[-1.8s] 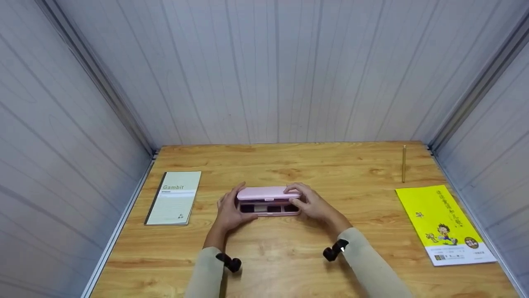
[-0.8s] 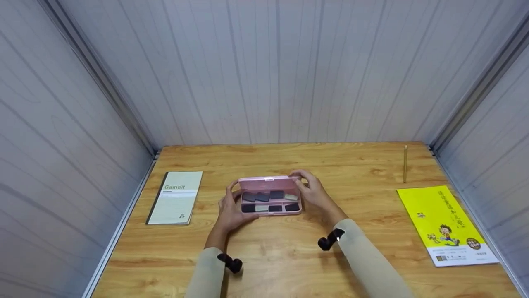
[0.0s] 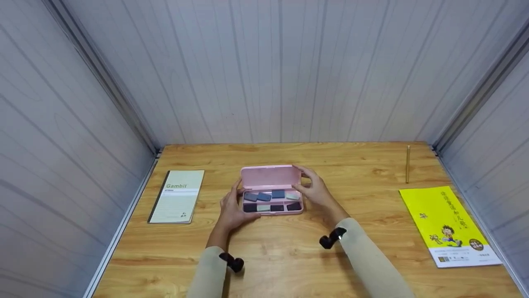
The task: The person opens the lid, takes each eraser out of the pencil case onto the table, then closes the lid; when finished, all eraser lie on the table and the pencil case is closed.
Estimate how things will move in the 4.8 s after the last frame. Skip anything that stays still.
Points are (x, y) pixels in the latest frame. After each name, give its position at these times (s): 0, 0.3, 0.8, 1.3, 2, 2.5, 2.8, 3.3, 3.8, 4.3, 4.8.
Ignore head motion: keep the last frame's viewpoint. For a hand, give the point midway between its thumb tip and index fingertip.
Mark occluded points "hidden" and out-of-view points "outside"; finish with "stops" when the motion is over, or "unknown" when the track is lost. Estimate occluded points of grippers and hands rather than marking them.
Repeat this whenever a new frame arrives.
white eraser: (292, 196) (292, 196) (292, 196) (292, 196) (294, 199) (294, 199) (294, 200) (296, 200) (298, 199) (298, 197) (303, 190)
right hand: (291, 174) (294, 173) (298, 182) (293, 191) (288, 198) (285, 199) (285, 201) (288, 202) (290, 197) (293, 194) (299, 189)

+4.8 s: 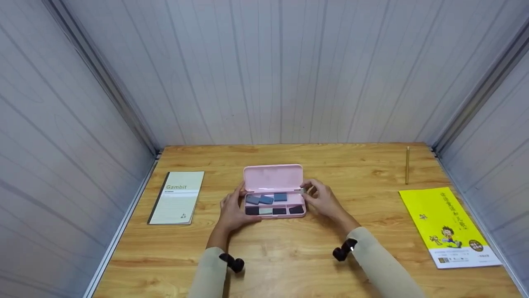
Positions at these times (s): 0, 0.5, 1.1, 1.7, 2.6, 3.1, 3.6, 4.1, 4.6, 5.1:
white eraser: (303, 191) (321, 187) (347, 186) (355, 191) stops
right hand: (299, 190) (316, 185) (342, 184) (350, 188) (342, 188) (317, 192) (291, 194) (280, 198) (278, 199) (275, 199)

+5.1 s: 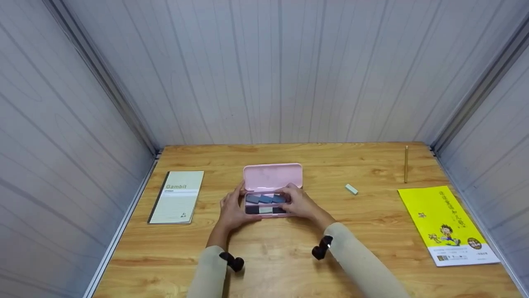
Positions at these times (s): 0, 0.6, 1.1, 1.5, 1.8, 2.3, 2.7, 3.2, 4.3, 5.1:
blue eraser: (279, 199) (278, 199) (283, 194) (283, 191) (284, 190) (295, 188) (309, 182) (320, 182) (321, 188) hidden
right hand: (274, 198) (271, 200) (276, 194) (279, 191) (279, 190) (290, 187) (304, 181) (315, 180) (317, 185) (305, 190)

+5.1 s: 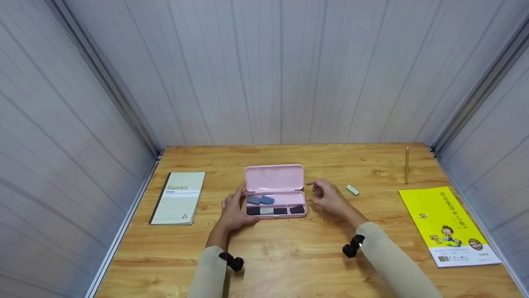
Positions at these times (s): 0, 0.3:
right hand: (305, 191) (295, 192)

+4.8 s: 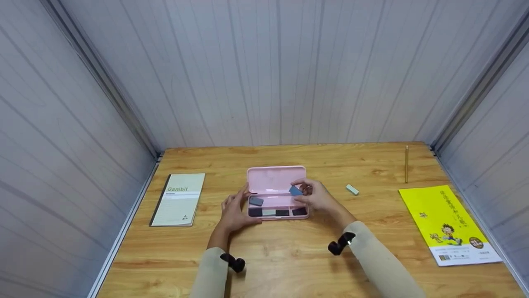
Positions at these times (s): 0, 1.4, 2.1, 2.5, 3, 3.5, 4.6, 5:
blue eraser: (295, 191) (335, 195) stops
right hand: (291, 190) (329, 193) (330, 194) (330, 192) (320, 195) (300, 197) (259, 203) (257, 201)

